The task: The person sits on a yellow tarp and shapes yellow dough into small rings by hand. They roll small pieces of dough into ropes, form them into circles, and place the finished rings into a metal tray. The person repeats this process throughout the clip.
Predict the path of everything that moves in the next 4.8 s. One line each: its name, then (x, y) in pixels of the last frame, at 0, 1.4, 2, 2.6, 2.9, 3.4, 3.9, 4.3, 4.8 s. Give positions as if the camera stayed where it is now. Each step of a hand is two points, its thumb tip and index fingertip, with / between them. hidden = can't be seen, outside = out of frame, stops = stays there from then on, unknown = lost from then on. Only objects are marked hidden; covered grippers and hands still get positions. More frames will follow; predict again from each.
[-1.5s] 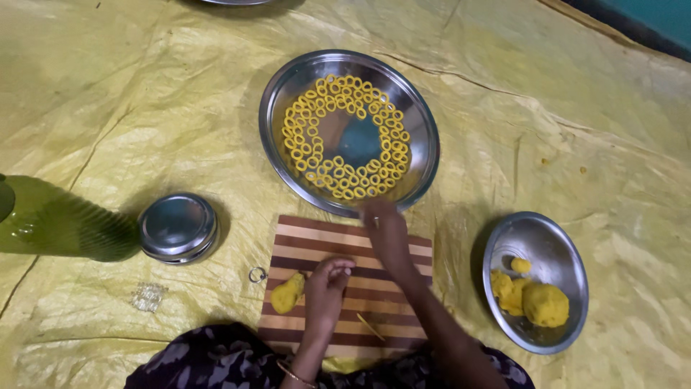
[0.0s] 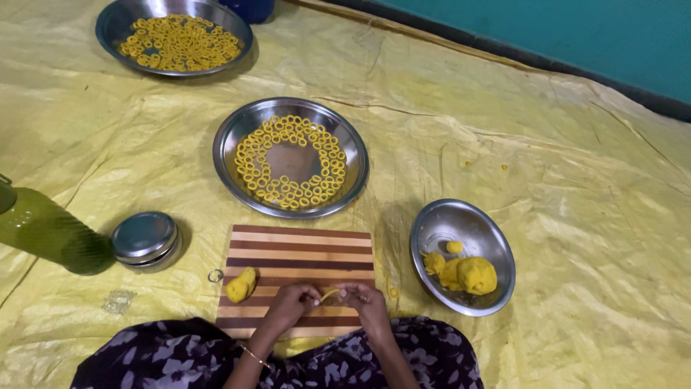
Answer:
right hand: (343, 294)/(339, 288) (329, 300)/(333, 293) (336, 295)/(337, 288) (330, 295)/(330, 288) stops

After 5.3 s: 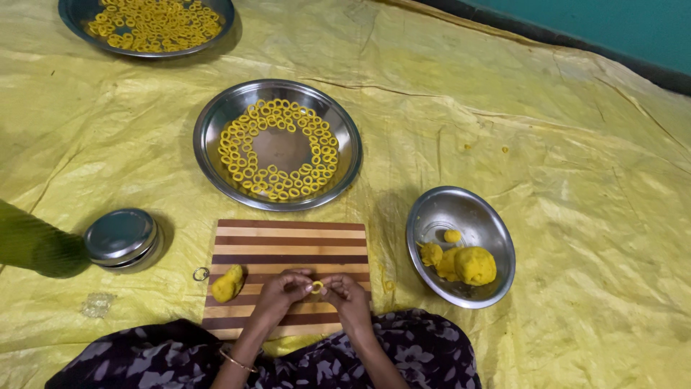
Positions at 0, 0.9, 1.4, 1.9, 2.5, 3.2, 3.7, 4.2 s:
short yellow dough strand shaped into a ring: (316, 286) (284, 155) hidden hidden hidden hidden hidden hidden
palm-sized yellow dough lump: (227, 284) (227, 284) (227, 284) (250, 269) (319, 321) (312, 327) (306, 318) (305, 314)
left hand: (309, 286)/(313, 282) (270, 243)/(274, 238) (268, 242)/(271, 236) (265, 276)/(239, 256) (316, 312)/(327, 284) (320, 309)/(327, 293) (322, 310)/(325, 287) (321, 304)/(321, 287)
right hand: (321, 289)/(321, 283) (287, 155)/(281, 149) (287, 163)/(277, 151) (320, 253)/(318, 245) (345, 318)/(341, 293) (331, 322)/(326, 304) (333, 313)/(327, 305) (331, 317)/(329, 291)

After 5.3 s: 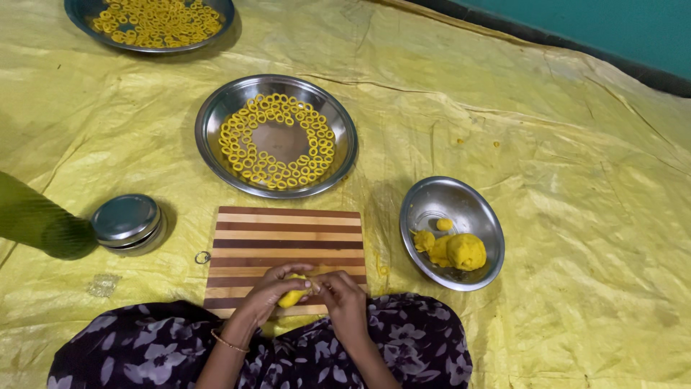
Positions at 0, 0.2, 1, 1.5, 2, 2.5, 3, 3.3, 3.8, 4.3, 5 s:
palm-sized yellow dough lump: (293, 291) (294, 290) (245, 255) (250, 259) (240, 252) (257, 245) (294, 273) (293, 275) (288, 277) (290, 276) (283, 277)
small yellow dough piece rolled into a rope: hidden (319, 284) (342, 283) (330, 279) (322, 271) (318, 277) (312, 263) (317, 265) (313, 268) (308, 271) hidden
left hand: (310, 284)/(313, 270) (308, 282)/(312, 269) (239, 252)/(240, 238) (250, 271)/(245, 248) (228, 256)/(232, 240) (263, 253)/(248, 235) (296, 261)/(305, 261) (299, 263)/(309, 266) (303, 271)/(309, 273) (300, 266)/(301, 271) (301, 273)/(304, 273)
right hand: (322, 289)/(317, 280) (325, 285)/(321, 275) (342, 279)/(341, 277) (335, 279)/(336, 274) (329, 269)/(325, 265) (321, 276)/(317, 268) (318, 270)/(312, 257) (318, 270)/(315, 260) (318, 275)/(307, 261) (310, 274)/(303, 260) (312, 275)/(309, 270)

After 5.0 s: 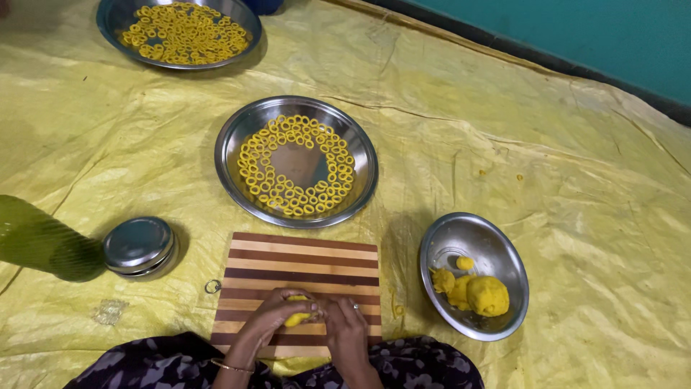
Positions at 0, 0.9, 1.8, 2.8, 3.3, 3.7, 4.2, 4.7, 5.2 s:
palm-sized yellow dough lump: (297, 310) (247, 263) (251, 272) (253, 281) stops
left hand: (315, 306)/(318, 305) (251, 279)/(239, 260) (244, 285)/(240, 265) (245, 297)/(241, 266) (245, 297)/(243, 268) (248, 309)/(247, 268) (256, 311)/(259, 264) (258, 300)/(264, 263) (258, 300)/(264, 266)
right hand: (327, 311)/(324, 305) (348, 305)/(346, 300) (356, 308)/(351, 304) (350, 266)/(374, 252) (356, 256)/(379, 239) (317, 285)/(343, 260) (308, 307)/(334, 283) (345, 252)/(372, 237) (293, 322)/(324, 297)

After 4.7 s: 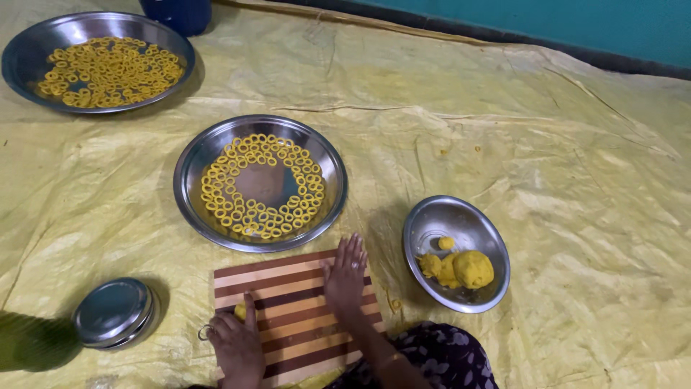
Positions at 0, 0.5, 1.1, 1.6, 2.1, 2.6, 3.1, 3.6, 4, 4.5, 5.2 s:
small yellow dough piece rolled into a rope: hidden hidden hidden (327, 288) (321, 296) (316, 304) (310, 311) (306, 319) hidden hidden (294, 314)
left hand: (246, 333)/(243, 293) (246, 332)/(244, 296) (235, 309)/(242, 286) (243, 322)/(241, 291) (240, 336)/(232, 293) (234, 335)/(227, 294) (225, 333)/(218, 297) (228, 349)/(219, 302) stops
right hand: (324, 260)/(347, 237) (287, 344)/(313, 311) (304, 296)/(325, 269) (330, 254)/(352, 235) (289, 309)/(311, 280) (296, 304)/(313, 276) (313, 257)/(333, 236) (306, 264)/(328, 241) (284, 291)/(304, 262) (276, 304)/(297, 274) (295, 263)/(316, 241)

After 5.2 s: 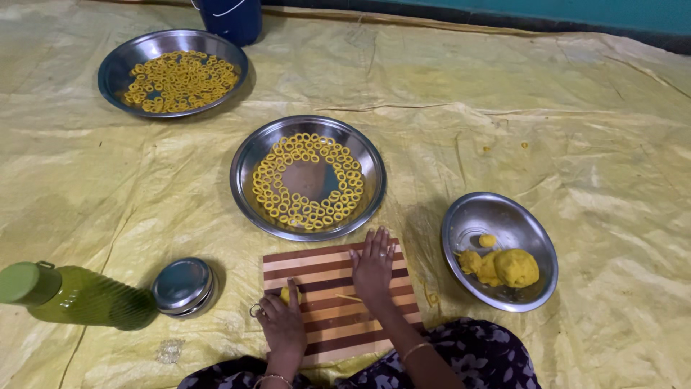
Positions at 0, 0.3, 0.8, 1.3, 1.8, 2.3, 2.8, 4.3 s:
small yellow dough piece rolled into a rope: (352, 298) (346, 304) (336, 313) (359, 295) (356, 295) (363, 306) (359, 302) (361, 308)
left hand: (292, 323)/(287, 279) (292, 318)/(287, 278) (291, 318)/(286, 279) (291, 314)/(276, 274) (337, 315)/(335, 298) (350, 310)/(358, 310) (349, 315)/(351, 309) (359, 317)/(361, 305)
right hand: (353, 250)/(373, 231) (334, 290)/(353, 263) (334, 293)/(351, 265) (386, 302)/(389, 294) (375, 299)/(377, 299) (384, 305)/(380, 303) (380, 306)/(378, 303) (370, 312)/(370, 304)

